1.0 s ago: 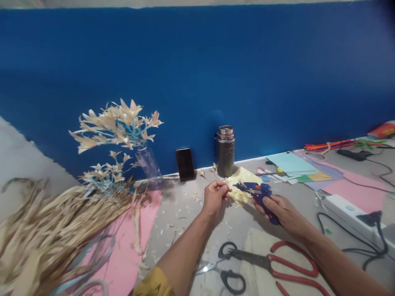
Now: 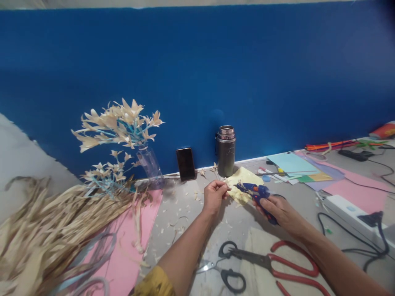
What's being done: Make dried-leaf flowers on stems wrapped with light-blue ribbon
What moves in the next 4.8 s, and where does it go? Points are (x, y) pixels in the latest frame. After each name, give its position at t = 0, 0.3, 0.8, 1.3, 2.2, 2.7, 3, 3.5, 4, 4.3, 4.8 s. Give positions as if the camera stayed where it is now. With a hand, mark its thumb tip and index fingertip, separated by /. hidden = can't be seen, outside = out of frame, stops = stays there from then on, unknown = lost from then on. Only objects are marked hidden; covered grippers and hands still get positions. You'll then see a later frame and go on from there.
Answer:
blue hot glue gun: (258, 194) (257, 195) (254, 197) (254, 198) (246, 212) (248, 220) stops
small dried-leaf flower on a thin stem: (230, 187) (231, 188) (231, 188) (230, 188) (231, 183) (236, 192) (238, 194) (242, 192) (243, 202) (247, 198) (242, 195)
left hand: (229, 185)/(226, 186) (230, 185)/(227, 187) (230, 186)/(226, 188) (230, 185)/(225, 187) (230, 184)/(228, 186) (238, 187)/(233, 189) (240, 188)/(235, 190) (244, 192)/(241, 196) (248, 202)/(242, 200) (248, 201)/(243, 200) (243, 195)/(238, 194)
right hand: (258, 198)/(260, 214) (256, 200)/(258, 216) (254, 204)/(260, 218) (254, 205)/(256, 215) (254, 220)/(250, 212) (240, 191)/(240, 194) (243, 190)/(244, 196) (259, 179)/(257, 184) (260, 183)/(259, 188) (259, 183)/(259, 187) (254, 186)/(254, 190)

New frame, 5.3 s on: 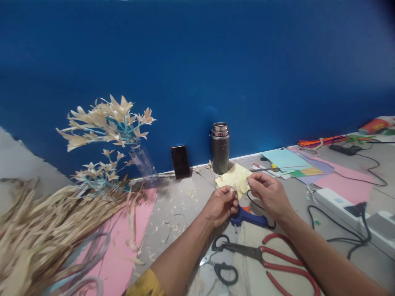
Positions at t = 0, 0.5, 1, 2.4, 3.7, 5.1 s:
right hand: (248, 179)/(250, 182) (244, 183)/(244, 186) (243, 185)/(243, 189) (246, 187)/(245, 188) (240, 189)/(239, 191) (244, 185)/(243, 194)

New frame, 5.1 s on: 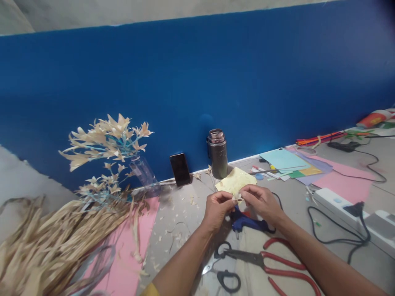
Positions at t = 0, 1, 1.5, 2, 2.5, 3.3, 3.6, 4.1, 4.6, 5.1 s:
right hand: (242, 192)/(242, 200) (241, 194)/(243, 203) (241, 192)/(242, 203) (239, 196)/(241, 204) (239, 197)/(240, 204) (235, 199)/(237, 203) (235, 199)/(240, 205) (236, 200)/(240, 205) (238, 197)/(243, 203) (238, 201)/(245, 206)

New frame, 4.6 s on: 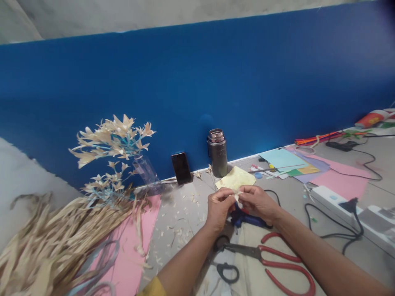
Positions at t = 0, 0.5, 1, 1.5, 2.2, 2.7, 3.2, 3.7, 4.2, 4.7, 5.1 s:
small dried-leaf flower on a thin stem: (237, 198) (239, 199) (238, 197) (236, 196) (236, 207) (222, 227) (227, 232) (225, 228) (223, 226) (218, 225) (216, 224)
left hand: (239, 196)/(237, 197) (239, 198)/(239, 199) (234, 197)/(234, 199) (234, 196)/(231, 196) (235, 208)/(233, 208) (222, 229)/(218, 228) (227, 234)/(223, 233) (229, 234)/(220, 231) (225, 232)/(219, 231) (220, 230)/(214, 229) (218, 227)/(214, 227)
right hand: (237, 193)/(242, 200) (237, 198)/(243, 202) (239, 197)/(239, 198) (245, 191)/(249, 199) (236, 195)/(236, 202) (230, 215)/(233, 224) (228, 225)/(232, 231) (228, 224)/(231, 230) (228, 223)/(232, 230) (230, 208)/(235, 217) (230, 208)/(235, 217)

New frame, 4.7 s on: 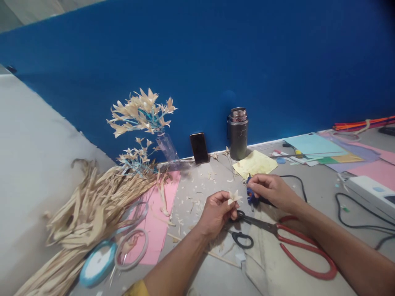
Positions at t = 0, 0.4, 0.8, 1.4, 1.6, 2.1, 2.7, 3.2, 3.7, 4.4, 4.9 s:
blue hot glue gun: (251, 194) (251, 194) (251, 194) (251, 194) (251, 194) (251, 194) (251, 194) (251, 194) (251, 194) (255, 191) (268, 168)
small dried-leaf flower on a thin stem: (235, 198) (232, 197) (209, 178) (171, 186) (174, 186) (179, 190) (209, 188) (231, 195) (233, 172) (237, 167) (237, 164)
left hand: (238, 202)/(230, 202) (235, 200)/(230, 200) (213, 182)/(210, 186) (175, 189)/(173, 190) (179, 190)/(176, 192) (182, 195)/(180, 197) (213, 194)/(209, 196) (234, 200)/(227, 202) (234, 174)/(232, 176) (238, 164)/(234, 168) (236, 163)/(234, 166)

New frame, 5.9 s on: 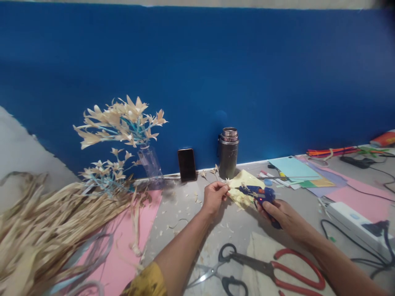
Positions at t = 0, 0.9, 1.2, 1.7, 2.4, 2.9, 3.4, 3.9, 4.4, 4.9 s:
blue hot glue gun: (262, 197) (262, 198) (263, 196) (263, 196) (260, 197) (257, 199) (255, 202) (254, 204) (246, 218) (246, 218)
small dried-leaf flower on a thin stem: (230, 186) (229, 187) (229, 186) (227, 185) (228, 185) (226, 183) (225, 183) (224, 181) (232, 187) (239, 195)
left hand: (231, 185)/(228, 189) (230, 187)/(229, 189) (229, 187)/(229, 190) (229, 187)/(227, 190) (230, 187)/(228, 189) (230, 186)/(226, 189) (229, 186)/(226, 189) (228, 185)/(225, 187) (235, 188)/(233, 192) (242, 192)/(239, 196)

